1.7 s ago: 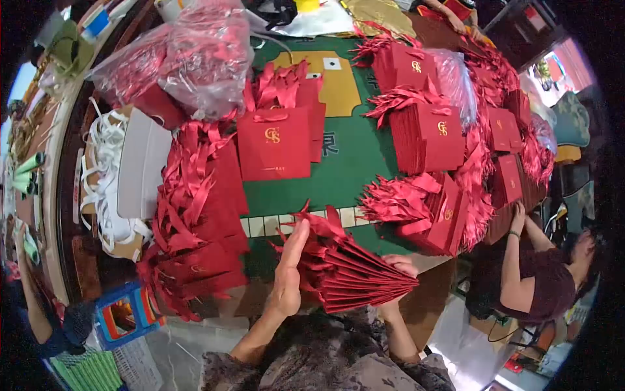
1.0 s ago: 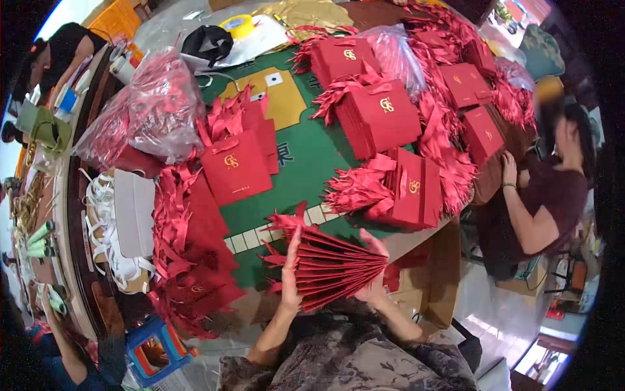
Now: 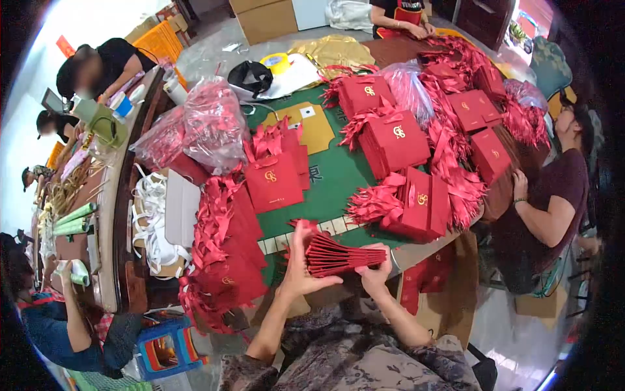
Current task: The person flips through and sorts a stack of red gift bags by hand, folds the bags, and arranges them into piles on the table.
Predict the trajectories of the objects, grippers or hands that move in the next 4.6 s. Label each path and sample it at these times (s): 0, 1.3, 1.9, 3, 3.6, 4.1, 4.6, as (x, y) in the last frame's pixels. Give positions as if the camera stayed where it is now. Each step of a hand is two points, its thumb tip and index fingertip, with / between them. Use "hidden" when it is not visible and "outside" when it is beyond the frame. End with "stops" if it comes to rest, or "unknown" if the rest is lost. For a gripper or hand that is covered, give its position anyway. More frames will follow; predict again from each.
left hand: (339, 283)/(300, 223) (336, 270)/(319, 243) (334, 270)/(320, 246) (282, 174)/(289, 137) (285, 177)/(298, 135) (284, 198)/(293, 148) (282, 185)/(306, 155)
right hand: (351, 267)/(367, 251) (368, 276)/(386, 255) (366, 269)/(378, 251) (360, 274)/(364, 256) stops

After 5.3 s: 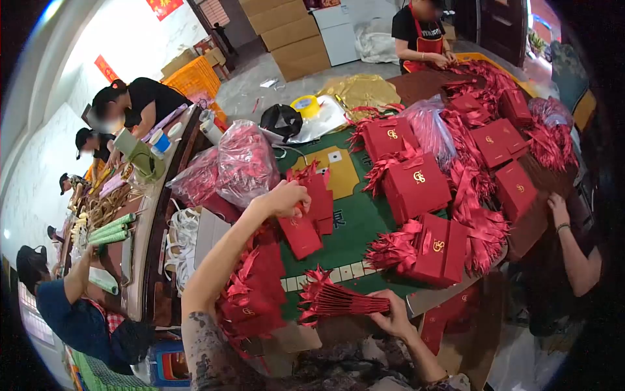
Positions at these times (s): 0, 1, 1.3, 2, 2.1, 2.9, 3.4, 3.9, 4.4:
red gift bag with gold logo: (300, 233) (354, 284) (352, 231) (341, 261) (341, 268) (360, 288) hidden hidden hidden
left hand: (296, 215)/(302, 210) (330, 287)/(339, 279) (323, 238)/(326, 228) (313, 258)/(319, 251) (316, 263)/(322, 257) (335, 287)/(346, 283) (333, 325)/(337, 269) (318, 285)/(321, 261) (318, 263)/(326, 264)
right hand: (367, 314)/(373, 300) (366, 314)/(373, 298) (366, 316)/(372, 301) (367, 315)/(373, 301) (367, 315)/(373, 300) (368, 313)/(386, 289) (364, 311)/(378, 288) (363, 311)/(382, 283) (367, 312)/(388, 293)

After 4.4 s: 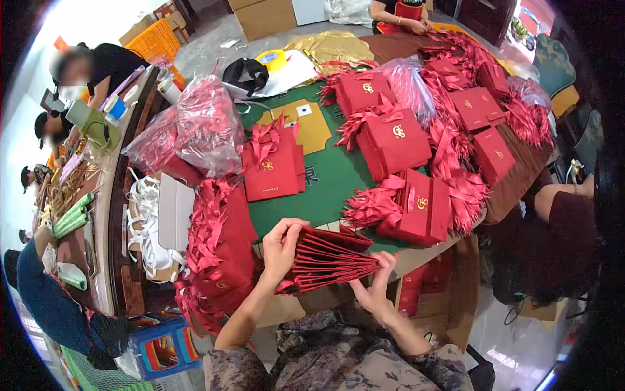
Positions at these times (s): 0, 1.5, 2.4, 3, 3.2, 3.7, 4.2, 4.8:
left hand: (295, 225)/(304, 225) (300, 233)/(309, 234) (299, 247)/(309, 240) (315, 275)/(297, 231) (312, 277)/(295, 230) (302, 260)/(302, 236) (286, 183)/(295, 172) (281, 171)/(287, 166)
right hand: (352, 276)/(374, 254) (347, 281)/(360, 266) (343, 281)/(362, 252) (339, 280)/(361, 245) (338, 284)/(368, 247) (341, 277)/(359, 252) (340, 279)/(358, 256) (341, 278)/(354, 257)

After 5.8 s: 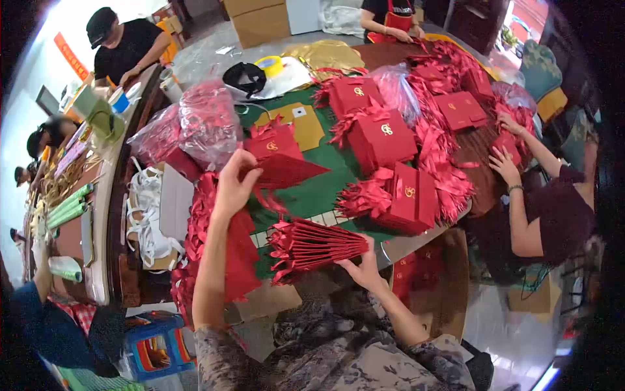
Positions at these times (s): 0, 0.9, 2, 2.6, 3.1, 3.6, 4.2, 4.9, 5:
red gift bag with gold logo: (286, 171) (349, 219) hidden hidden hidden hidden hidden hidden hidden
red gift bag with gold logo: (272, 146) (272, 146) (272, 146) (272, 146) (272, 146) (276, 148) (282, 141) (334, 217) (333, 216)
left hand: (257, 171)/(253, 166) (326, 216)/(331, 212) (314, 275)/(293, 203) (321, 261)/(298, 232) (284, 219)/(289, 212) (287, 159)/(305, 147) (284, 159)/(292, 155) (327, 216)/(334, 211) (326, 213)/(333, 209)

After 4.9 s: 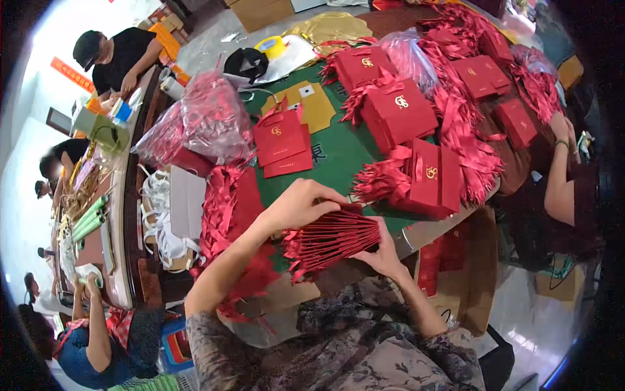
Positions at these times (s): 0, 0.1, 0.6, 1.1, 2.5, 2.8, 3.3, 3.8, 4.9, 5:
stack of folded red gift bags: (332, 240) (331, 240) (332, 240) (332, 243) (344, 236) (344, 233) (345, 234) (347, 234) (326, 239) (326, 239)
red gift bag with gold logo: (344, 208) (344, 207) (347, 200) (353, 196) hidden hidden hidden hidden hidden hidden
left hand: (336, 208)/(344, 201) (336, 204)/(344, 198) (343, 190)/(351, 183) (345, 187)/(355, 179) (331, 259)/(337, 208) (330, 256)/(337, 211) (333, 256)/(339, 208) (335, 256)/(342, 208) (299, 186)/(298, 167) (288, 155)/(293, 140)
right hand: (348, 256)/(362, 220) (348, 255)/(363, 220) (349, 256)/(362, 222) (350, 254)/(361, 221) (345, 255)/(364, 219) (346, 256)/(373, 214) (358, 261)/(378, 233) (361, 256)/(380, 225) (348, 251)/(355, 223) (347, 251)/(355, 223)

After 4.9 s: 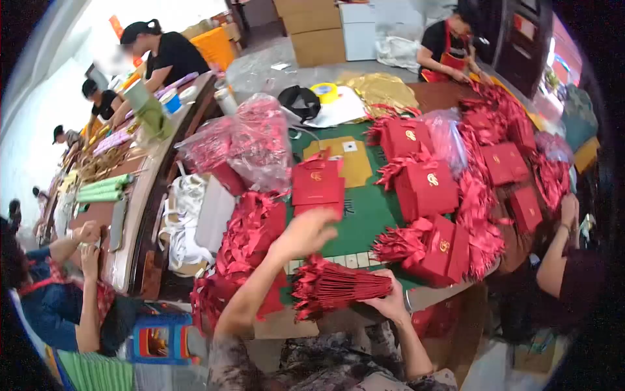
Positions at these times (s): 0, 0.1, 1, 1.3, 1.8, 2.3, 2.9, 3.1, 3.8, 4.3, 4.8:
stack of folded red gift bags: (342, 285) (341, 285) (342, 286) (342, 285) (345, 289) (347, 290) (349, 282) stops
red gift bag with gold logo: (315, 183) (315, 183) (311, 178) (328, 193) (376, 266) hidden hidden hidden hidden hidden hidden
left hand: (334, 234)/(337, 217) (326, 203)/(335, 191) (334, 188)/(333, 187) (336, 200)/(341, 196) (368, 264)/(369, 258) (364, 267)/(366, 261) (313, 252)/(336, 242) (315, 251)/(336, 244) (344, 296)/(332, 259) (344, 297)/(331, 257) (338, 299)/(332, 259)
right hand: (359, 300)/(371, 277) (358, 299)/(371, 277) (357, 301)/(371, 275) (359, 301)/(371, 277) (360, 300)/(377, 270) (358, 301)/(376, 267) (355, 299)/(377, 264) (353, 298)/(377, 263) (356, 294)/(378, 269) stops

